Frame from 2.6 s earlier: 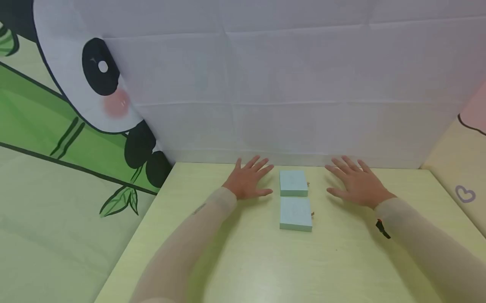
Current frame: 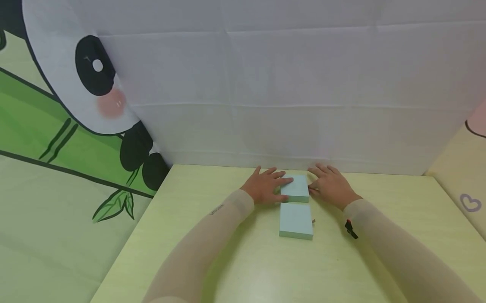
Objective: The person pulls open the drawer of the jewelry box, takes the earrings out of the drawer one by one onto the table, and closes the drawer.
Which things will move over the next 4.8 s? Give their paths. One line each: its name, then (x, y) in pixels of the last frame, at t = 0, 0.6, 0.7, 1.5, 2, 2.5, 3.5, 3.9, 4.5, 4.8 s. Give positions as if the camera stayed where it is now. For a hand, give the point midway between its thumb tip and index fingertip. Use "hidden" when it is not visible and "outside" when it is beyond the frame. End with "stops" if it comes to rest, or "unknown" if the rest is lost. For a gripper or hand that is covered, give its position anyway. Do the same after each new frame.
tan jewelry box drawer with black lining: (308, 188) (308, 188) (308, 188) (310, 188) (312, 189) (316, 190) (320, 190) stops
right hand: (302, 189) (303, 190) (303, 190) (307, 190) (313, 192) (319, 193) (330, 194) (329, 188) (321, 184) (317, 187)

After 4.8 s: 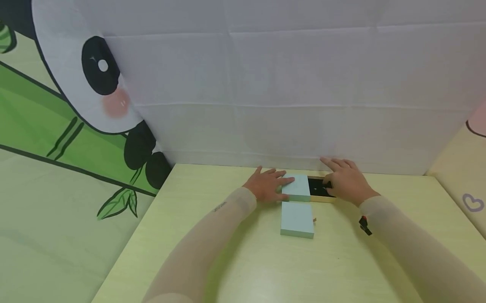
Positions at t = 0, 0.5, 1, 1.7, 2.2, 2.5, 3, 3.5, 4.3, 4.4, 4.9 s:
small stud earring: (323, 188) (323, 188) (325, 186) (323, 186) (324, 186) (325, 185) (330, 181) (338, 177) (348, 181) (349, 182) (354, 185)
right hand: (318, 187) (318, 189) (317, 190) (317, 191) (317, 190) (318, 189) (322, 185) (329, 182) (340, 184) (340, 185) (344, 188)

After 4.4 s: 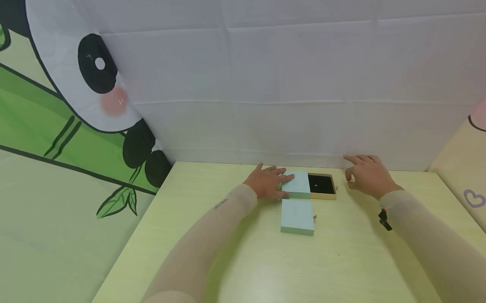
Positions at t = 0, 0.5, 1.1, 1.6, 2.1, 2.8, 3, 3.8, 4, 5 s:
small stud earring: (348, 182) (353, 185) (356, 187) (357, 189) (357, 190) hidden hidden hidden hidden hidden
right hand: (341, 183) (345, 187) (348, 188) (349, 190) (351, 190) (337, 182) (332, 181) (314, 185) (310, 185) (310, 187)

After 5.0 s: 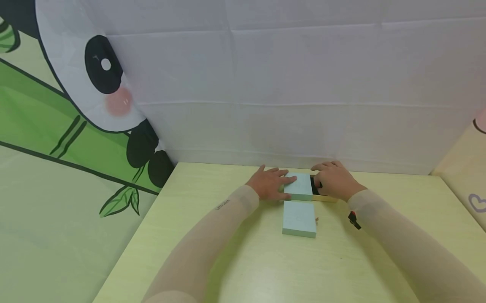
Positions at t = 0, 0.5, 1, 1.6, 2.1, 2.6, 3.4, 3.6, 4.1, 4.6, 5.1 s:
small stud earring: (317, 188) (317, 187) (317, 186) (319, 184) (322, 180) (329, 177) (347, 178) (349, 178) (356, 187) (359, 191) (361, 194)
right hand: (312, 191) (313, 190) (313, 188) (314, 186) (316, 182) (323, 180) (339, 180) (343, 181) (350, 189) (352, 193) (354, 195)

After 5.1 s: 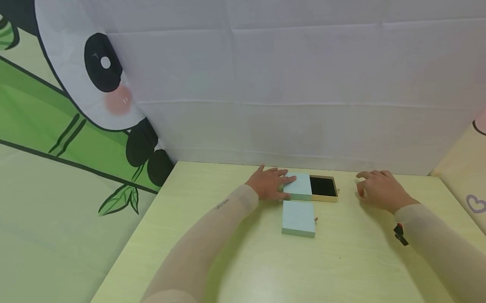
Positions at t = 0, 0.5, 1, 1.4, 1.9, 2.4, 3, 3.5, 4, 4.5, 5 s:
right hand: (353, 198) (354, 199) (354, 199) (352, 197) (336, 193) (332, 194) (331, 195) (331, 195) (331, 194) (329, 194) (326, 193)

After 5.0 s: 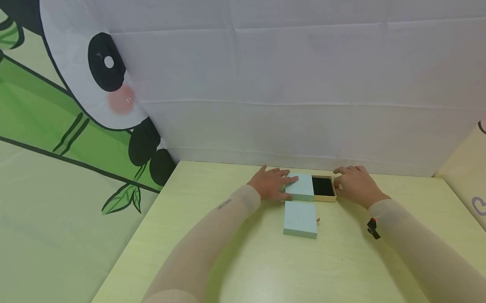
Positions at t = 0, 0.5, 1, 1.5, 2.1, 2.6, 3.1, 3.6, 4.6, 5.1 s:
tan jewelry box drawer with black lining: (323, 188) (323, 188) (322, 188) (320, 187) (318, 185) (317, 184) stops
right hand: (328, 192) (327, 191) (324, 190) (321, 191) (317, 188) (315, 185) (314, 184) (310, 183) (308, 182) (319, 180)

